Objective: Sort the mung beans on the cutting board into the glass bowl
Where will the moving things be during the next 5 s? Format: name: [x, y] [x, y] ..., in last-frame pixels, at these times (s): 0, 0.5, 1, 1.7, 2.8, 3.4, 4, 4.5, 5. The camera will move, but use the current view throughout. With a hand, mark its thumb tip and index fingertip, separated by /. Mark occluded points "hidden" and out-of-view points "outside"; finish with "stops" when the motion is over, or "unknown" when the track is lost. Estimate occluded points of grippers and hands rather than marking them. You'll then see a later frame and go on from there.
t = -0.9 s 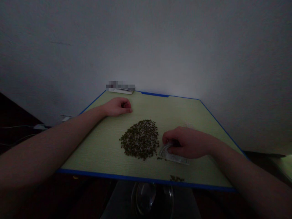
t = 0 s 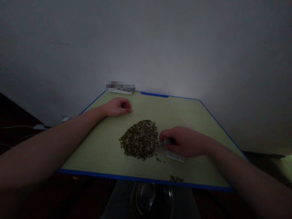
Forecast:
clear plastic protractor: [171, 151] [172, 155] [171, 156] [174, 153] [170, 153] [161, 156] [159, 159] [161, 162] [176, 161]
right hand: [168, 148]/[163, 146] [171, 151]/[166, 149] [171, 152]/[166, 150] [173, 148]/[169, 146] [169, 150]/[162, 147] [163, 154]/[152, 153] [163, 156]/[152, 154] [165, 161]/[155, 161] [175, 156]/[172, 156]

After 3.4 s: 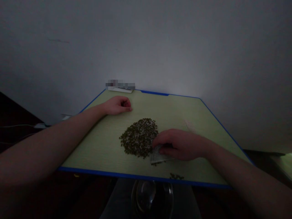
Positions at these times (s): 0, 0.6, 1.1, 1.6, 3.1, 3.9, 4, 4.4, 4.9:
clear plastic protractor: [161, 155] [159, 157] [161, 160] [176, 159] [166, 171] [166, 174] [168, 174] [149, 173] [141, 170]
right hand: [162, 152]/[152, 151] [162, 154]/[152, 153] [165, 159]/[155, 159] [175, 155]/[172, 155] [164, 165]/[160, 163] [163, 173]/[156, 169] [166, 170]/[159, 168] [153, 174]/[148, 176] [143, 168]/[139, 172]

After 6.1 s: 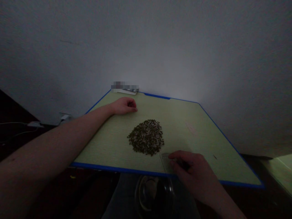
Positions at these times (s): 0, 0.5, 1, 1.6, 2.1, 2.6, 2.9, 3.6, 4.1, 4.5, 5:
clear plastic protractor: [169, 164] [174, 160] [173, 160] [178, 158] [175, 156] [175, 156] [178, 153] [191, 134] [200, 117] [187, 118] [192, 124]
right hand: [173, 162]/[167, 161] [175, 155]/[170, 155] [176, 156]/[170, 149] [178, 150]/[174, 146] [176, 148]/[171, 143] [176, 149]/[171, 144] [179, 146]/[174, 141] [190, 130]/[186, 127] [196, 113]/[193, 109] [189, 116]/[182, 117] [198, 122]/[189, 123]

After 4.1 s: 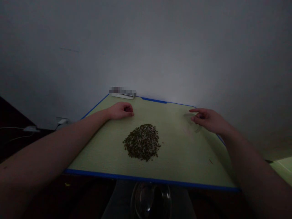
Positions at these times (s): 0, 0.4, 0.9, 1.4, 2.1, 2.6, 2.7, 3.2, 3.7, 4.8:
clear plastic protractor: [195, 121] [182, 122] [187, 128] [176, 127] [170, 145] [167, 142] [167, 142] [168, 143] [169, 145] [169, 142]
right hand: [191, 118]/[188, 114] [184, 121]/[178, 122] [193, 127]/[184, 127] [177, 125]/[173, 124] [174, 143]/[165, 143] [171, 140]/[163, 139] [170, 140]/[162, 139] [172, 142]/[164, 141] [173, 144]/[164, 144] [173, 140]/[165, 139]

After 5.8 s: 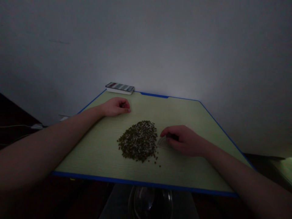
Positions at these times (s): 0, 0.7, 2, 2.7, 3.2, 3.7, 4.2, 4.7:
clear plastic protractor: [166, 142] [167, 146] [166, 142] [166, 141] [169, 140] [171, 142] [173, 142] [181, 138]
right hand: [170, 140]/[161, 139] [171, 145]/[161, 143] [171, 141]/[162, 139] [170, 140]/[162, 139] [173, 139]/[165, 136] [173, 137]/[166, 135] [173, 136]/[165, 133] [181, 130]/[174, 129]

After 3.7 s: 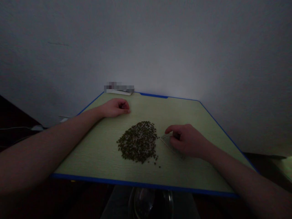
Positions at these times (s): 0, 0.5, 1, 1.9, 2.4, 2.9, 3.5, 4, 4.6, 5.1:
clear plastic protractor: [171, 143] [172, 143] [181, 138] [171, 144] [170, 145] [168, 149] [169, 150] [169, 151] [167, 153] [167, 153]
right hand: [173, 138]/[166, 136] [173, 137]/[165, 134] [181, 131]/[174, 129] [171, 138]/[158, 138] [170, 141]/[157, 141] [168, 144]/[156, 146] [170, 145]/[157, 147] [169, 146]/[155, 147] [168, 148]/[154, 150] [166, 149]/[153, 151]

